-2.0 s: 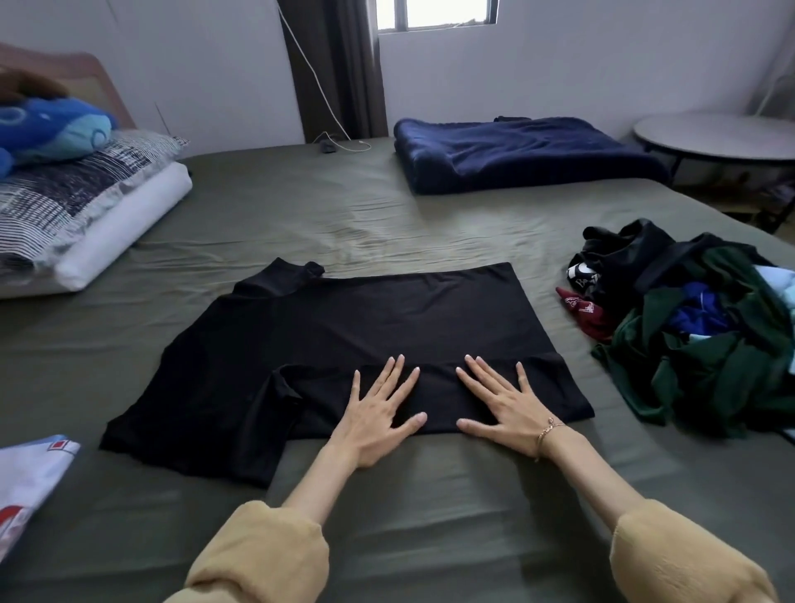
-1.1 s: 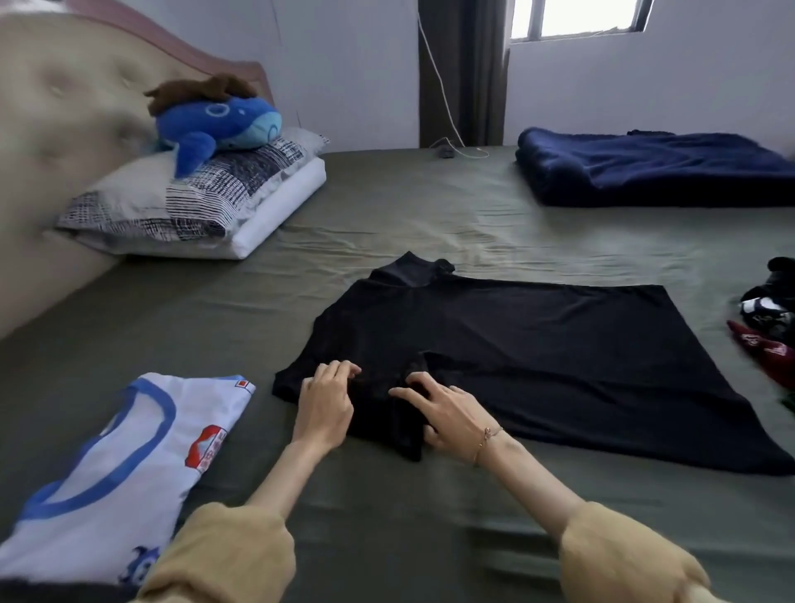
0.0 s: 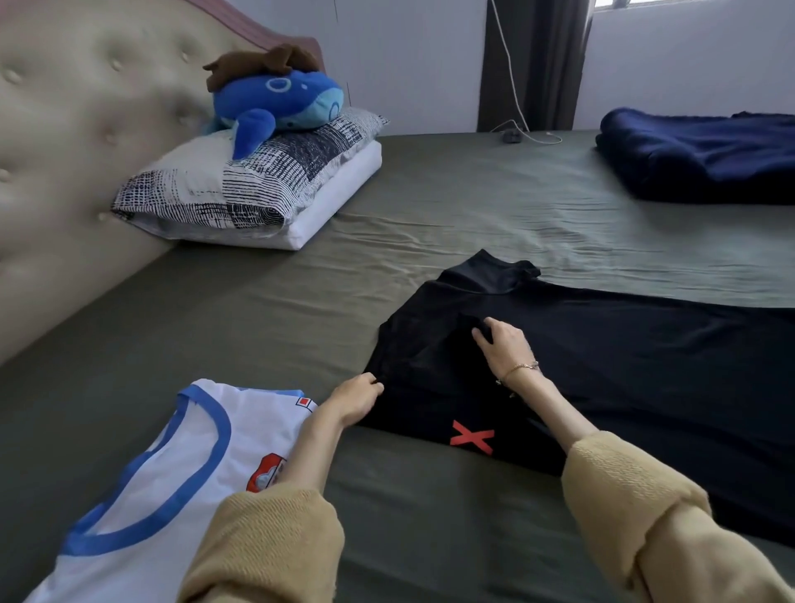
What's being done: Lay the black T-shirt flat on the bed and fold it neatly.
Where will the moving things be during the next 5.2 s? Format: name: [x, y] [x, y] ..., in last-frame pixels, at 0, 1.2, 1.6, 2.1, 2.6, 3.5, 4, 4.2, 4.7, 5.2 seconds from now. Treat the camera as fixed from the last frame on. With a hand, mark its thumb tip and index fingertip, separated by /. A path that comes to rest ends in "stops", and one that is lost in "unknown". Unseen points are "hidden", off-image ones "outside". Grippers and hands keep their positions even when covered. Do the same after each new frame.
black T-shirt with red lettering: [596, 373] [610, 385] [613, 381] [616, 381] [616, 381] [620, 402] [649, 521] [663, 569] [661, 592] [637, 564]
left hand: [375, 382]/[375, 390] [373, 377]/[365, 369] [465, 385]/[461, 351] [457, 378]/[446, 344] [485, 449]/[484, 381] [407, 463]/[461, 399] [390, 600]/[455, 506] outside/[445, 543] outside/[461, 555] outside/[691, 583]
right hand: [470, 328]/[480, 336] [517, 413]/[481, 378] [513, 403]/[504, 387] [515, 414]/[500, 366] [589, 481]/[568, 398] outside/[755, 454] outside outside outside outside

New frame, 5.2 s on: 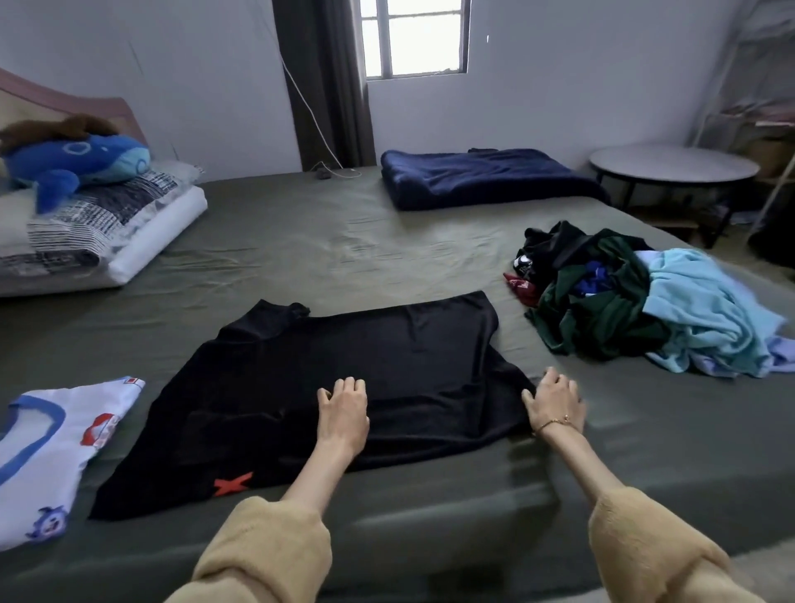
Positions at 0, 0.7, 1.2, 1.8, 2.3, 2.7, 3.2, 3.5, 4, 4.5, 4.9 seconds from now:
black T-shirt with red lettering: [335, 385] [352, 391] [352, 393] [349, 392] [353, 394] [347, 410] [349, 410] [346, 412] [359, 415] [356, 410] [350, 410]
left hand: [356, 404]/[361, 386] [449, 402]/[440, 371] [433, 419]/[423, 384] [341, 367]/[351, 353] [322, 324]/[327, 307] [302, 338]/[298, 326] [281, 378]/[291, 380] [278, 383]/[285, 387] [364, 384]/[353, 357] [333, 361]/[345, 337] [341, 348]/[339, 350]
right hand: [526, 387]/[547, 378] [560, 409]/[571, 392] [470, 423]/[469, 387] [457, 362]/[443, 347] [453, 320]/[433, 291] [474, 323]/[460, 319] [512, 355]/[494, 349] [517, 366]/[502, 364] [455, 373]/[463, 348] [460, 345]/[454, 326] [456, 338]/[458, 339]

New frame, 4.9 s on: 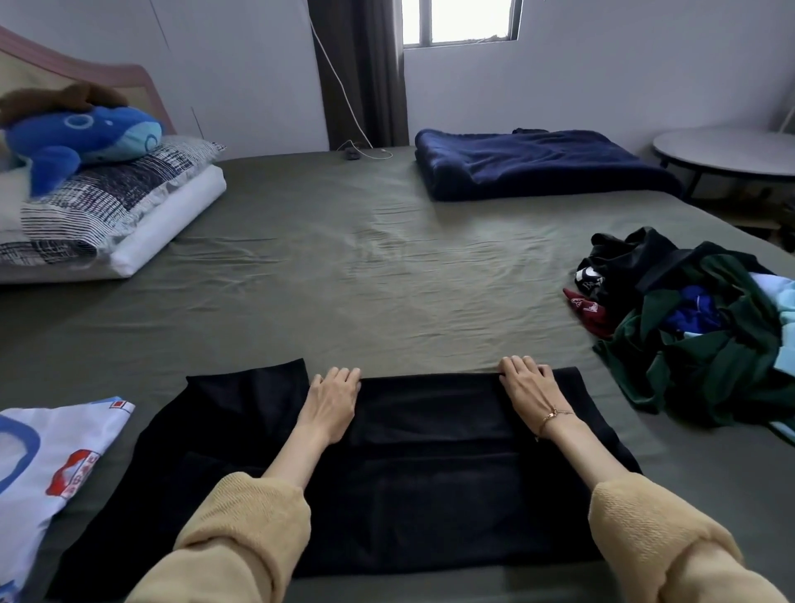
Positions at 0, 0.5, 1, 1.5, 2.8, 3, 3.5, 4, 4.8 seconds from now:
black T-shirt with red lettering: [366, 470] [377, 475] [377, 475] [363, 470] [336, 464] [333, 466] [331, 468] [348, 468] [382, 466]
left hand: [359, 380]/[355, 380] [441, 416]/[443, 381] [351, 394]/[360, 359] [206, 409]/[219, 398] [186, 410]/[190, 406] [195, 404]/[193, 410] [214, 432]/[202, 438] [202, 439]/[187, 438] [313, 431]/[310, 383]
right hand: [500, 374]/[502, 374] [458, 416]/[455, 372] [461, 402]/[470, 368] [293, 396]/[317, 389] [209, 408]/[224, 411] [227, 412]/[226, 415] [229, 437]/[225, 401] [271, 427]/[289, 407] [434, 420]/[434, 405]

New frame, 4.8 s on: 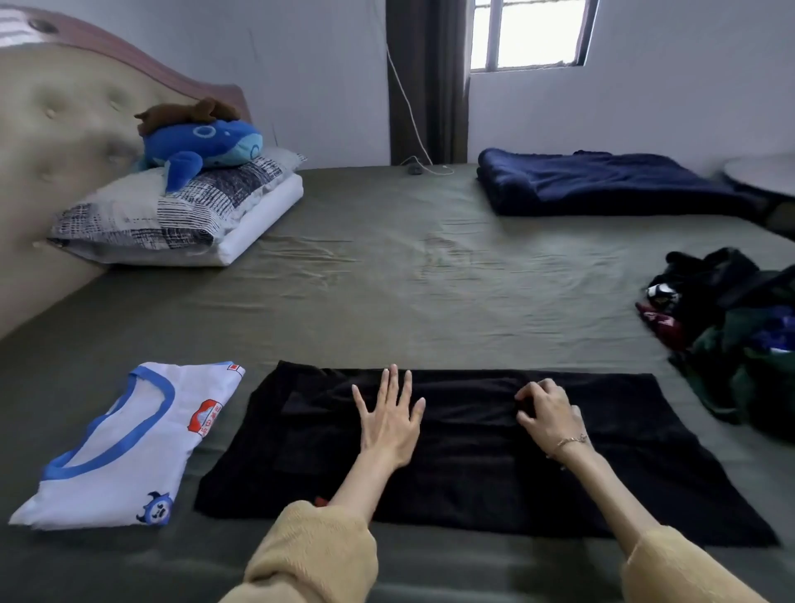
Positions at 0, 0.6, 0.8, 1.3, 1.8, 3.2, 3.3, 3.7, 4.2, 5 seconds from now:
black T-shirt with red lettering: [466, 448] [447, 445] [450, 446] [417, 451] [381, 440] [353, 442] [354, 444] [408, 444] [433, 448] [384, 444]
left hand: [425, 398]/[406, 364] [591, 424]/[557, 387] [585, 424]/[556, 392] [429, 379]/[436, 384] [284, 401]/[299, 409] [357, 417]/[352, 384] [358, 418]/[353, 384] [422, 428]/[410, 389] [410, 393]/[425, 399] [352, 404]/[351, 399]
right hand: [519, 410]/[518, 397] [674, 428]/[704, 437] [677, 422]/[691, 432] [495, 377]/[499, 388] [343, 375]/[354, 377] [434, 405]/[465, 408] [436, 403]/[456, 410] [503, 408]/[511, 411] [489, 373]/[504, 364] [396, 391]/[400, 379]

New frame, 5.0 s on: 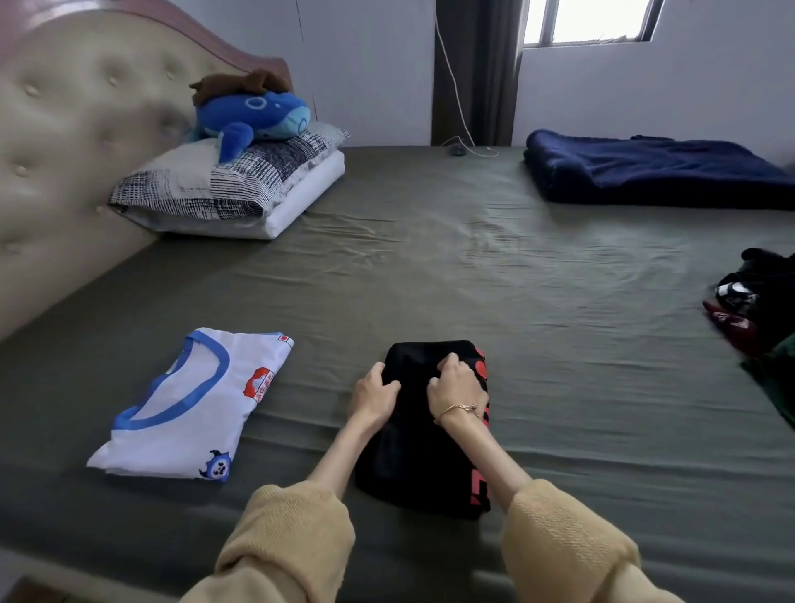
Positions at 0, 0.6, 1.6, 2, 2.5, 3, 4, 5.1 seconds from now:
black T-shirt with red lettering: [425, 425] [427, 425] [424, 425] [425, 423] [428, 389] [454, 372] [451, 436] [167, 401]
left hand: [394, 384]/[392, 379] [395, 353]/[389, 342] [391, 382]/[386, 388] [391, 377]/[381, 383] [394, 347]/[398, 347] [405, 382]/[407, 378] [402, 455]/[403, 451] [140, 423]/[140, 421]
right hand: [441, 374]/[445, 362] [451, 367]/[457, 337] [447, 379]/[454, 382] [452, 383]/[456, 390] [462, 348]/[462, 331] [502, 391]/[492, 376] [480, 394]/[488, 403] [245, 339]/[235, 346]

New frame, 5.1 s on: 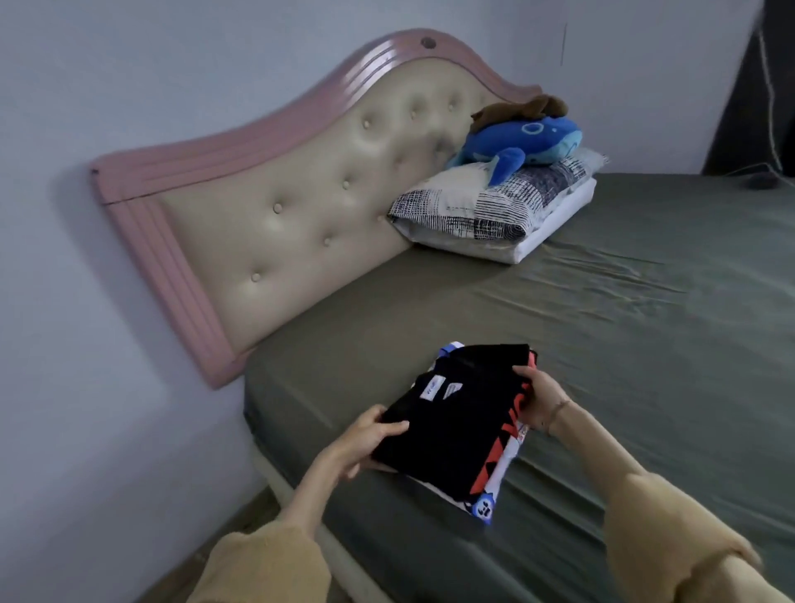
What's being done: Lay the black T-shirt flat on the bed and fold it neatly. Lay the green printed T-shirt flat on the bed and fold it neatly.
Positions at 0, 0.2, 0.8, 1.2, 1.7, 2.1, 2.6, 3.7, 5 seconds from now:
left hand: [410, 422]/[406, 418] [415, 428]/[407, 424] [462, 400]/[458, 374] [468, 405]/[455, 379] [726, 423]/[705, 380] outside unknown
right hand: [511, 370]/[506, 377] [509, 378]/[514, 378] [465, 395]/[475, 363] [481, 394]/[484, 370] outside unknown

